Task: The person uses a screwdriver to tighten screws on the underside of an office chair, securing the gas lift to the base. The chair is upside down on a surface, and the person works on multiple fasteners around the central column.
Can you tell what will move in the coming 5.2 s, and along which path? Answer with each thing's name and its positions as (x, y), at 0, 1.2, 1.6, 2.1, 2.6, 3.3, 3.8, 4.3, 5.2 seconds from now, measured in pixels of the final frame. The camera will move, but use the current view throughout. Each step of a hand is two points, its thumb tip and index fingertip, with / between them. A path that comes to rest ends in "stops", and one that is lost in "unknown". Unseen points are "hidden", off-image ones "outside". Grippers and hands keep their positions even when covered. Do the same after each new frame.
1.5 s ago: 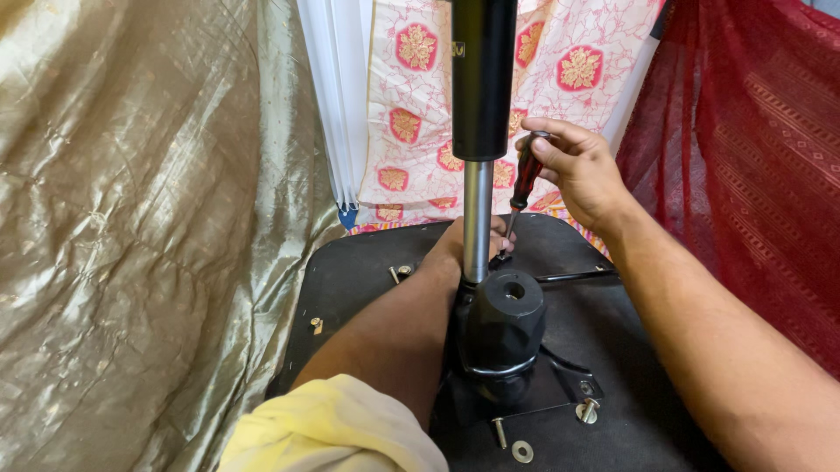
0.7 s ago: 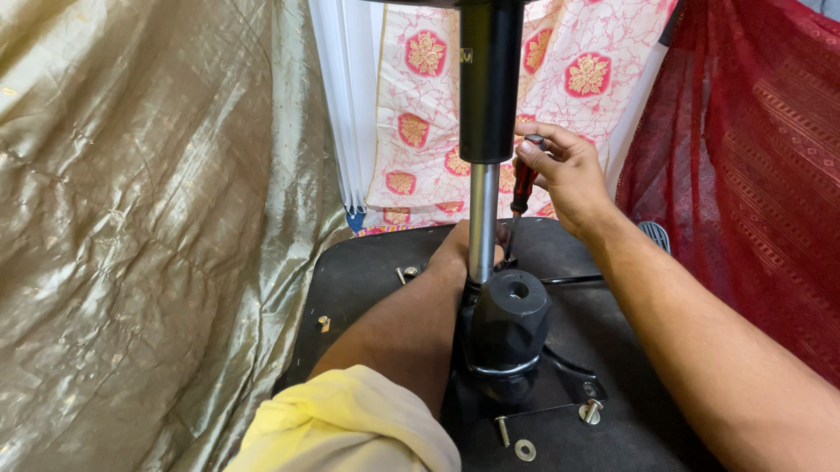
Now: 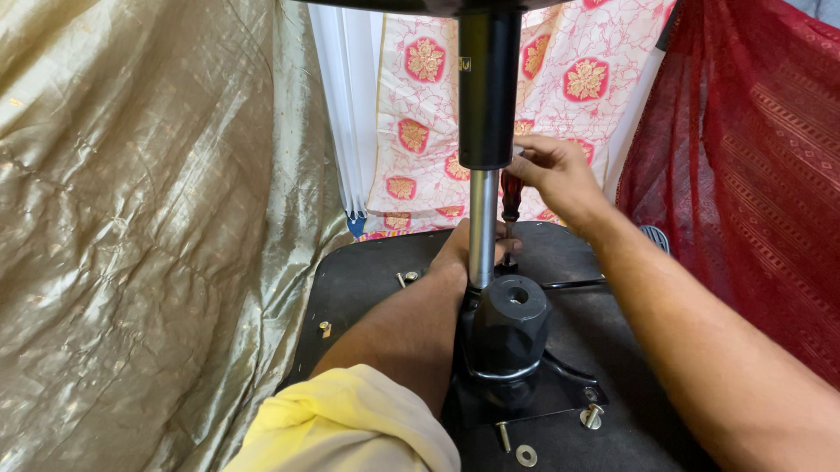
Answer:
left hand: (518, 246)/(518, 244) (522, 210)/(523, 208) (526, 217)/(515, 210) (518, 209)/(518, 201) (524, 216)/(511, 199) (524, 211)/(526, 207) (529, 215)/(521, 209) (528, 215)/(524, 212) (533, 222)/(513, 213)
right hand: (503, 160)/(493, 146) (530, 149)/(514, 139) (505, 157)/(501, 136) (529, 154)/(510, 134) (503, 158)/(497, 140) (528, 150)/(510, 129) (510, 155)/(506, 131) (526, 152)/(512, 135) (500, 164)/(495, 135)

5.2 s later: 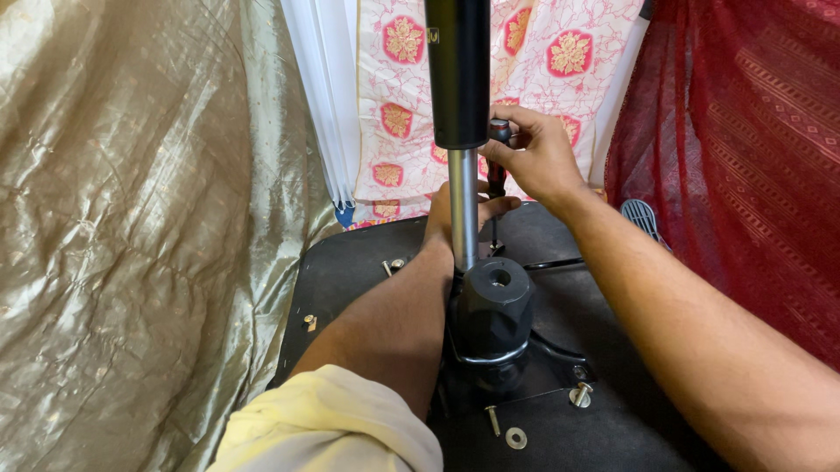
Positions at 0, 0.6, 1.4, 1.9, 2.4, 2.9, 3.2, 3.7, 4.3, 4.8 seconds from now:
right hand: (481, 147)/(475, 117) (495, 141)/(483, 111) (492, 138)/(490, 112) (505, 134)/(486, 116) (491, 142)/(485, 122) (502, 132)/(491, 117) (514, 132)/(499, 116) (497, 136)/(488, 112) (506, 130)/(496, 111) (499, 140)/(489, 125)

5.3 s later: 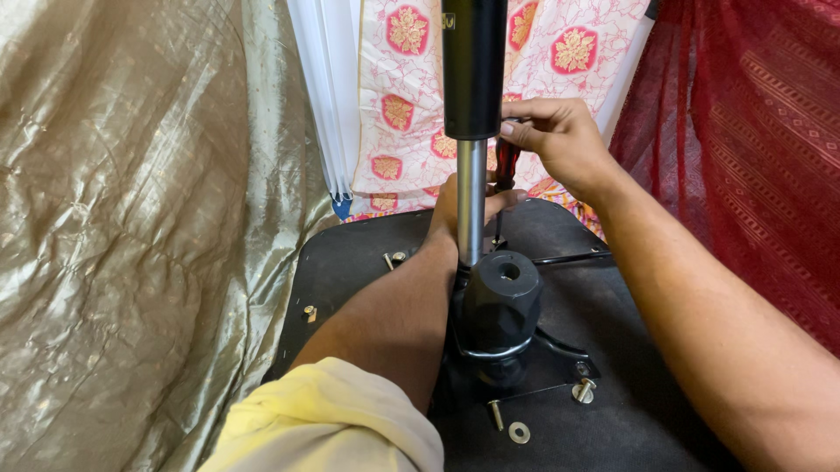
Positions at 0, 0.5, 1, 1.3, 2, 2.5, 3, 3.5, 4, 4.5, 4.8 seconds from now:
left hand: (522, 196)/(506, 185) (513, 191)/(511, 189) (517, 192)/(504, 194) (509, 185)/(511, 182) (506, 188)/(508, 179) (504, 189)/(507, 181) (509, 195)/(491, 186) (509, 186)/(507, 180) (513, 192)/(502, 182) (518, 195)/(507, 183) (517, 198)/(503, 189)
right hand: (507, 130)/(495, 116) (514, 126)/(503, 108) (512, 121)/(501, 106) (521, 115)/(505, 102) (506, 127)/(500, 104) (504, 125)/(499, 107) (511, 123)/(493, 110) (497, 130)/(492, 104) (506, 124)/(488, 106) (500, 127)/(493, 104) (500, 131)/(493, 108)

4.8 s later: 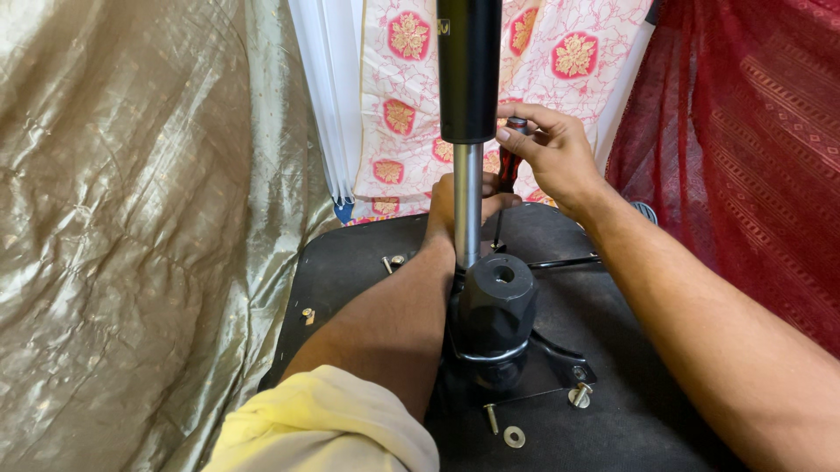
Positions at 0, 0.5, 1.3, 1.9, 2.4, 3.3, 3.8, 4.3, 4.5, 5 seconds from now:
left hand: (516, 203)/(502, 193) (516, 196)/(506, 183) (519, 202)/(503, 182) (517, 201)/(489, 185) (516, 202)/(494, 190) (520, 201)/(503, 190) (517, 190)/(512, 179) (521, 195)/(501, 178) (518, 200)/(505, 192) (512, 197)/(511, 190)
right hand: (499, 136)/(491, 114) (501, 132)/(493, 114) (504, 136)/(486, 122) (503, 128)/(494, 115) (513, 125)/(492, 118) (519, 126)/(508, 114) (531, 116)/(512, 104) (512, 126)/(511, 107) (516, 122)/(502, 111) (526, 118)/(510, 104)

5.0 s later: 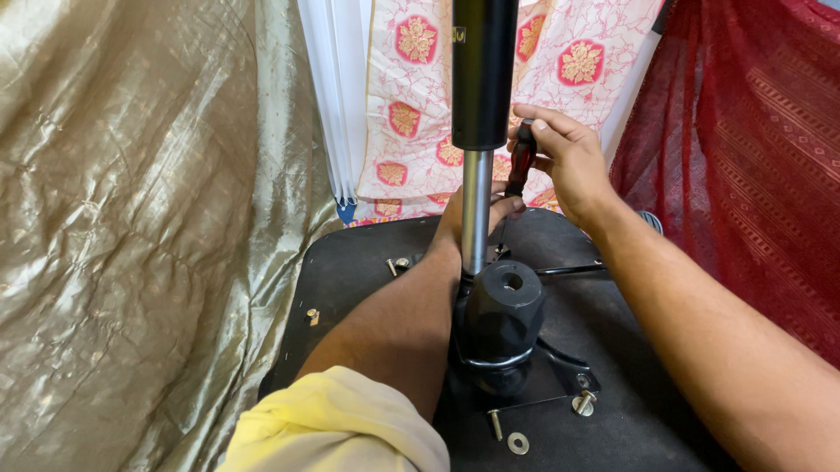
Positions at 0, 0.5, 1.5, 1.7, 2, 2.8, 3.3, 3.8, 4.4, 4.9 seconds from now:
right hand: (536, 125)/(520, 111) (513, 140)/(512, 116) (528, 133)/(523, 116) (527, 133)/(522, 117) (526, 134)/(521, 117) (528, 134)/(523, 119) (525, 135)/(521, 119) (540, 127)/(518, 120) (526, 133)/(521, 119) (529, 130)/(521, 120)

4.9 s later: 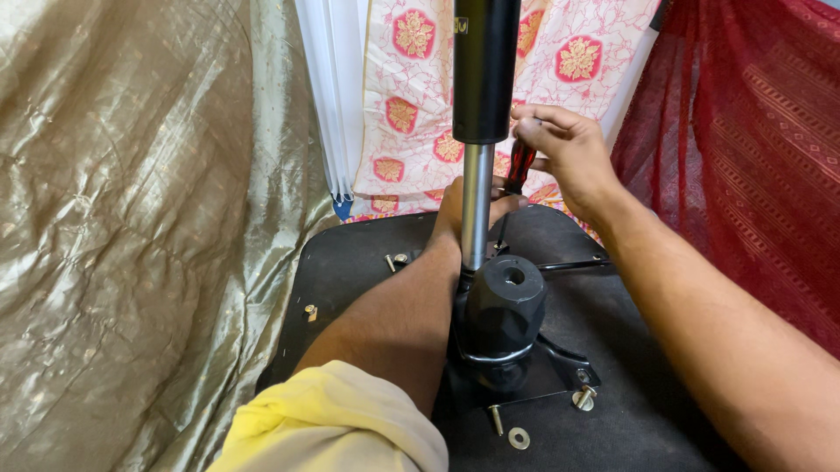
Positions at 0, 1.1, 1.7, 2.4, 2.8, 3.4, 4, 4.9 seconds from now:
right hand: (527, 126)/(519, 116) (558, 113)/(535, 106) (521, 137)/(529, 111) (523, 140)/(510, 118) (511, 144)/(517, 113) (529, 140)/(527, 116) (546, 126)/(533, 111) (543, 123)/(531, 100)

